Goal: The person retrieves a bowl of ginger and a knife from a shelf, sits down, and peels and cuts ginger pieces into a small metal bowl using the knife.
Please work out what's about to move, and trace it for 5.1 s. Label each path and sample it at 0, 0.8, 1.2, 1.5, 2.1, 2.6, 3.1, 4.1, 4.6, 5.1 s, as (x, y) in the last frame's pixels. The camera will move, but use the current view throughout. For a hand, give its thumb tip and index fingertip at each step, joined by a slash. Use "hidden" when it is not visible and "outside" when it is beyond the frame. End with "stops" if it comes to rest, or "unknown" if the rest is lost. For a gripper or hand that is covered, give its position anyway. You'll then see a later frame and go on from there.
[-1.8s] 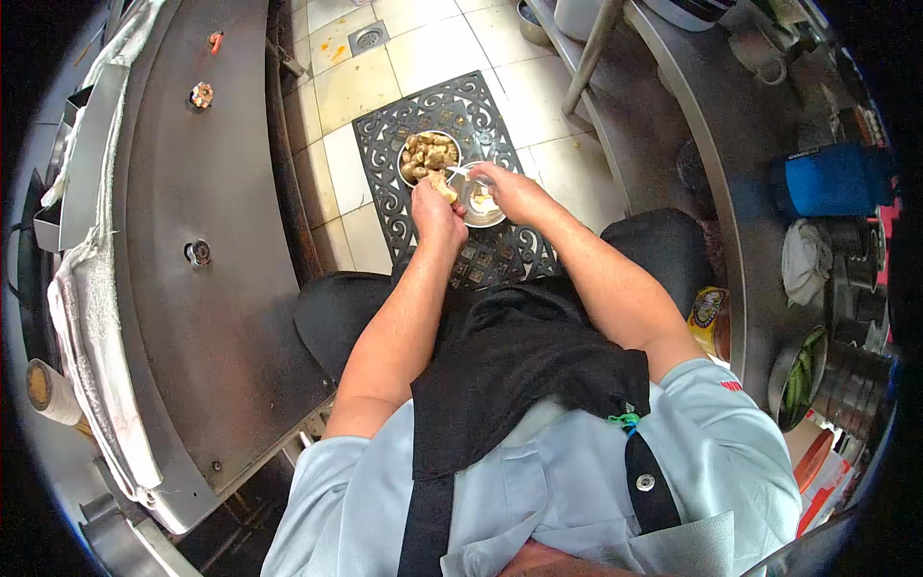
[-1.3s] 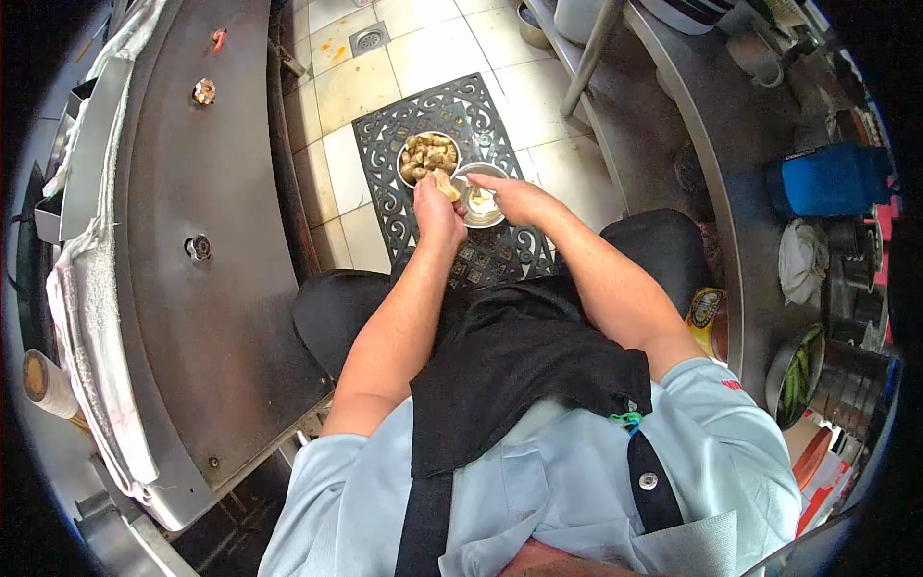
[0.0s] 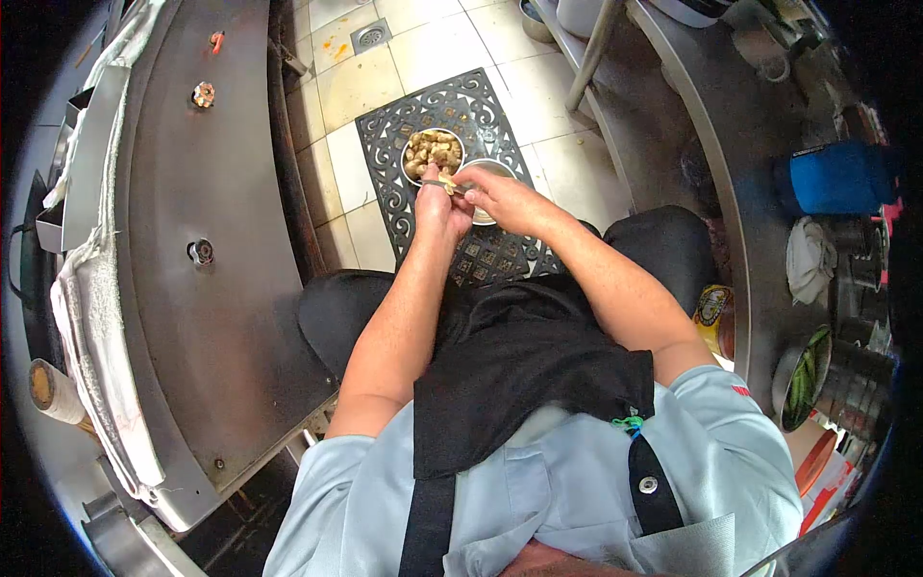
small knife with black handle: (456, 186) (463, 171) (459, 183) (458, 184) (470, 180) (475, 182) (471, 177) (463, 183) (470, 179) (473, 177)
left hand: (432, 164)/(448, 167) (424, 162)/(444, 166) (431, 162)/(454, 163) (442, 163)/(457, 165) (453, 164)/(467, 161) (451, 166)/(464, 168) (437, 169)/(455, 172) (445, 173)/(459, 171) stops
right hand: (468, 197)/(456, 178) (476, 185)/(465, 162) (471, 191)/(465, 168) (472, 190)/(465, 170) (476, 180)/(472, 162) (480, 176)/(472, 162) (483, 185)/(473, 165) (470, 190)/(468, 169) stops

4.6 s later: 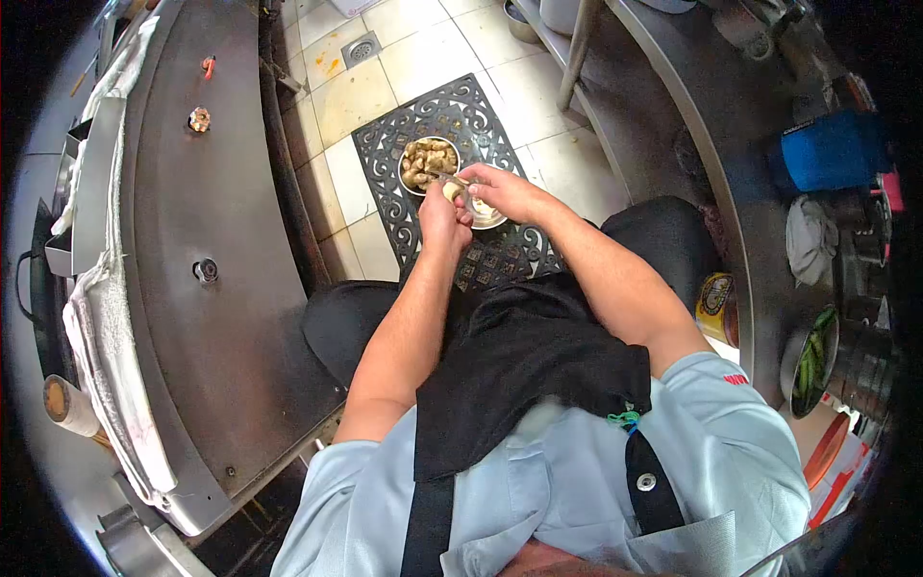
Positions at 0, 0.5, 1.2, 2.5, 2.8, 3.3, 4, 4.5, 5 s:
small knife with black handle: (463, 185) (466, 183) (463, 186) (440, 189) (442, 186) (443, 183) (446, 178) (456, 157) (456, 170)
pale peeled ginger piece: (451, 190) (450, 189) (443, 185) (429, 167) (429, 166) (427, 165) (432, 169) (425, 172) (430, 179)
left hand: (439, 182)/(454, 183) (439, 179)/(451, 182) (430, 176)/(445, 179) (417, 154)/(428, 139) (416, 154)/(427, 138) (417, 154)/(426, 136) (420, 157)/(428, 140) (403, 155)/(428, 141) (410, 157)/(439, 146)
right hand: (469, 192)/(458, 181) (471, 192)/(458, 180) (478, 193)/(465, 177) (454, 196)/(447, 153) (455, 195)/(446, 154) (454, 192)/(445, 151) (456, 187)/(452, 154) (470, 167)/(472, 176) (466, 176)/(467, 188)

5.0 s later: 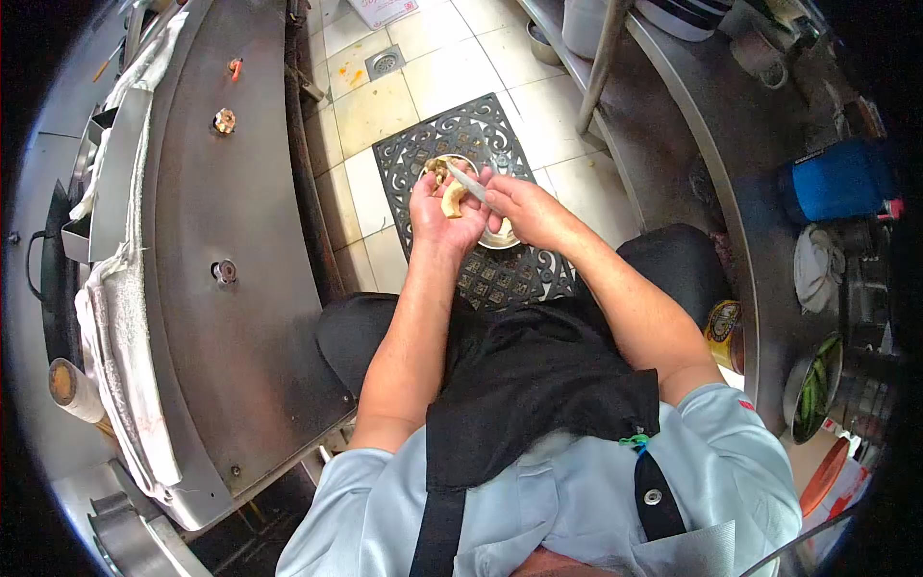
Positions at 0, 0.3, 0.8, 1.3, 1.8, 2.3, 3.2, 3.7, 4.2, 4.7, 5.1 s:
small knife with black handle: (477, 190) (478, 182) (477, 190) (467, 200) (467, 202) (478, 190) (458, 204) (464, 205) (472, 202) stops
left hand: (433, 175)/(461, 166) (422, 176)/(456, 163) (429, 179)/(470, 169) (424, 175)/(478, 172) (418, 184)/(458, 170) (444, 179)/(452, 170) (442, 176)/(454, 163) (444, 177)/(456, 163) (418, 179)/(454, 181) (438, 180)/(470, 193) (446, 194)/(458, 196)
right hand: (488, 198)/(487, 208) (488, 193)/(491, 203) (485, 198)/(488, 203) (482, 206)/(482, 208) (480, 208)/(486, 204) (482, 195)/(492, 199) (472, 212)/(470, 190) (475, 211)/(468, 193) (481, 208)/(468, 182) (486, 204)/(478, 189) (492, 213)/(484, 181)

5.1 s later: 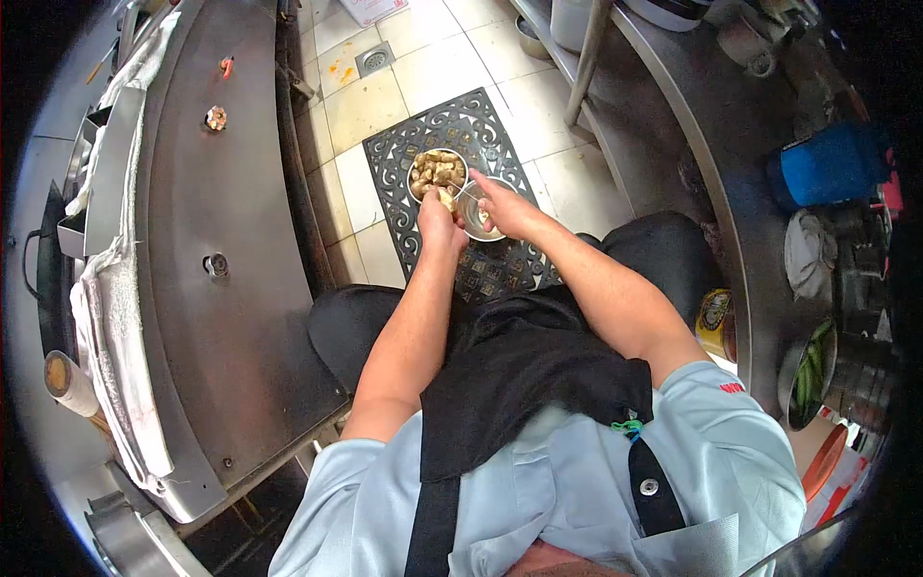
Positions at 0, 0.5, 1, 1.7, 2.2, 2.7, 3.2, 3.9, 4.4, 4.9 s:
left hand: (435, 186)/(446, 188) (420, 174)/(441, 162) (417, 175)/(435, 164) (435, 178)/(445, 170) (437, 182)/(449, 180) (431, 182)/(440, 185) (442, 183)/(456, 181) (445, 189)/(456, 189) (439, 187)/(459, 189) (430, 177)/(449, 176)
right hand: (480, 205)/(472, 173) (463, 203)/(462, 185) (459, 202)/(457, 183) (471, 206)/(462, 195) (471, 203)/(461, 201) (487, 200)/(484, 192) (470, 203)/(468, 177) (475, 200)/(463, 183) (484, 201)/(477, 184) (467, 202)/(464, 187)

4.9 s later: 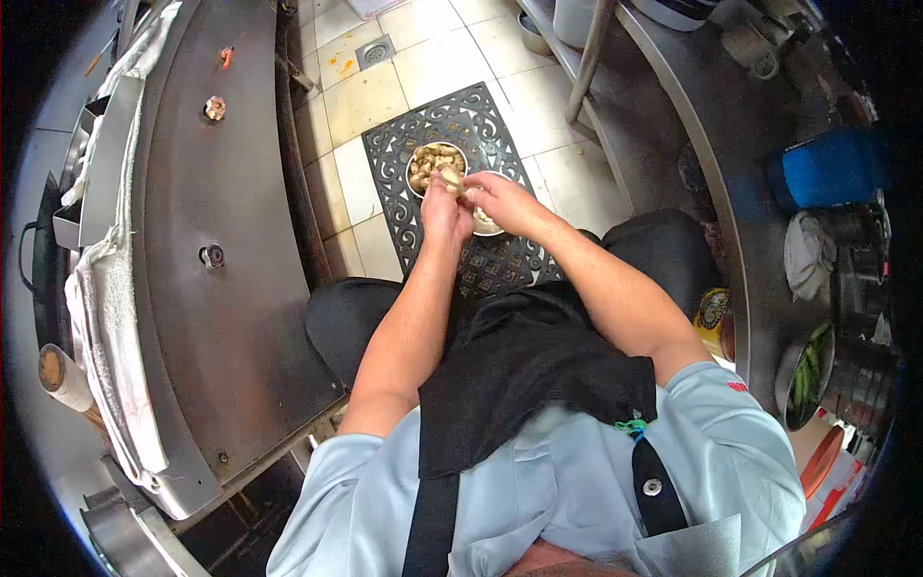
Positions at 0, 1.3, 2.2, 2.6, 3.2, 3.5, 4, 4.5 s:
small knife with black handle: (460, 189) (471, 188) (461, 184) (465, 179) (474, 172) (480, 174) (479, 173) (464, 185)
pale peeled ginger piece: (451, 180) (454, 187) (458, 174) (458, 179) (464, 179) (472, 181) (455, 184) (457, 176)
left hand: (430, 170)/(449, 169) (438, 173)/(448, 176) (447, 166)/(456, 159) (446, 171)/(456, 161) (452, 173)/(459, 164) (462, 178)/(466, 170) (445, 174)/(456, 173) (438, 169)/(454, 159)
right hand: (468, 195)/(465, 181) (481, 195)/(471, 184) (472, 190)/(475, 156) (477, 188)/(474, 166) (480, 179)/(473, 166) (483, 179)/(478, 168) (482, 184)/(479, 158) (476, 191)/(475, 162)

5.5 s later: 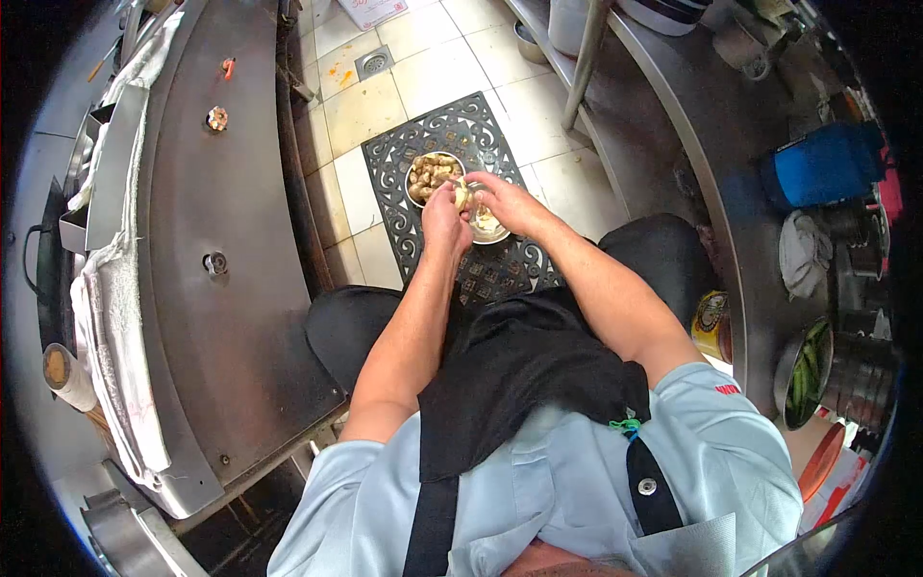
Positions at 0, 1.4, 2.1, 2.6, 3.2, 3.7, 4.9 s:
small knife with black handle: (470, 192) hidden (524, 196) (522, 175) (517, 156) (517, 143) (433, 134)
pale peeled ginger piece: (461, 196) (632, 144) (750, 135) stops
left hand: (451, 187)/(458, 174) (654, 152)/(653, 116) (473, 114)/(472, 98) (417, 224)/(413, 224) (443, 178)/(442, 172) (413, 131)/(404, 125) (390, 142)/(381, 126)
right hand: (477, 196)/(471, 181) (508, 249)/(501, 246) (525, 205)/(523, 201) (534, 187)/(537, 184) (529, 170)/(528, 160) (491, 135)/(487, 131) (442, 139)/(431, 125)

